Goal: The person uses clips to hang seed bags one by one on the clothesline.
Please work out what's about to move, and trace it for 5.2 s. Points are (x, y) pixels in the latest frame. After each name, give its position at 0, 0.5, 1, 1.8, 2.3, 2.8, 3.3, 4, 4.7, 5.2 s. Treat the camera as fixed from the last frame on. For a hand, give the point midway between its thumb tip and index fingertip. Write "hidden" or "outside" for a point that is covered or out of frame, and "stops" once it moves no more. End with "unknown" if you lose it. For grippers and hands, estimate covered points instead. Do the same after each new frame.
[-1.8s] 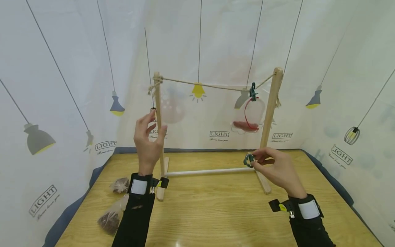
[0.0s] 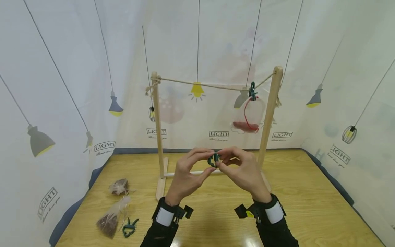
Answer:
green plastic clip: (214, 160) (211, 156) (212, 152) (216, 153) (225, 150) (230, 148) (233, 147) stops
left hand: (214, 160) (210, 156) (207, 152) (213, 154) (203, 151) (175, 144) (147, 146) (125, 165) (120, 181) (127, 184)
right hand: (218, 157) (220, 153) (220, 150) (223, 148) (234, 145) (238, 144) (241, 143) stops

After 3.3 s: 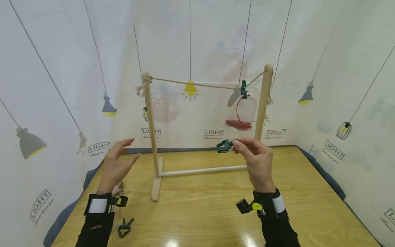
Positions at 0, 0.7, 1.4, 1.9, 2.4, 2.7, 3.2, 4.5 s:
green plastic clip: (225, 145) (225, 146) (226, 147) (226, 147) (226, 146) (225, 147) (225, 146) (220, 125)
small mesh bag of brown seeds: (118, 188) (118, 188) (118, 188) (117, 187) (117, 189) (117, 188) (118, 182) (148, 157)
left hand: (141, 146) (119, 165) (116, 182) (123, 184) (118, 184) (122, 181) (122, 174) (149, 148)
right hand: (234, 141) (234, 141) (235, 141) (235, 142) (234, 141) (234, 142) (234, 141) (229, 124)

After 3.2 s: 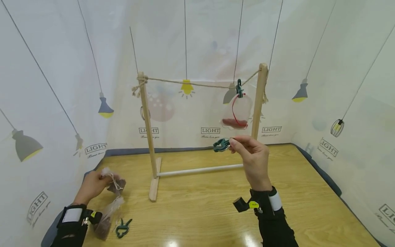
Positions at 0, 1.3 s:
green plastic clip: (222, 145) (215, 124)
small mesh bag of brown seeds: (115, 183) (144, 157)
left hand: (120, 175) (146, 148)
right hand: (230, 140) (225, 123)

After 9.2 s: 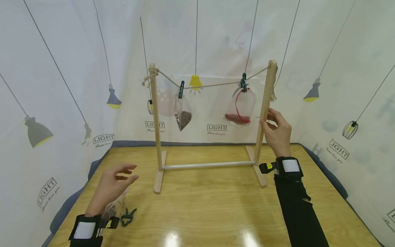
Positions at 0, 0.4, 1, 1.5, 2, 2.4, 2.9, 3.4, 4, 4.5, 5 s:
green plastic clip: (128, 218) (128, 218) (130, 213) (132, 210) (145, 187) (161, 169) (183, 159) (198, 159) (204, 162) (209, 159) (227, 147)
left hand: (142, 168) (142, 199) (139, 212) (142, 208) (153, 184) (166, 168) (187, 159) (201, 159) (207, 162) (206, 161) (175, 154)
right hand: (260, 114) (261, 114) (261, 114) (260, 115) (261, 115) (262, 118) (246, 129) (217, 146) (209, 153) (214, 152) (232, 143)

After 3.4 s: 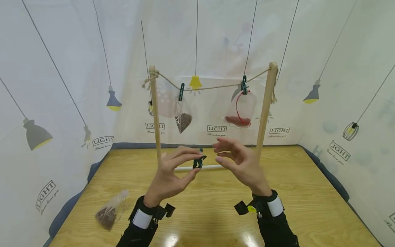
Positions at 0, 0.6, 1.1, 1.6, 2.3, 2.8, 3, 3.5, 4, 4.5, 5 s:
green plastic clip: (199, 161) (205, 165) (209, 161) (227, 149) (234, 146) (236, 146) (236, 146) (237, 145) (239, 144) (238, 130) (236, 112)
larger mesh bag of brown seeds: (109, 213) (109, 213) (109, 213) (109, 213) (109, 213) (109, 213) (117, 216) (117, 215) (125, 205) (152, 184) (173, 163)
left hand: (201, 161) (207, 164) (206, 163) (175, 156) (133, 173) (126, 193) (126, 198) (123, 199) (132, 189) (153, 166) (175, 145)
right hand: (217, 148) (209, 156) (214, 155) (233, 145) (241, 143) (243, 142) (243, 142) (244, 142) (247, 140) (246, 127) (244, 109)

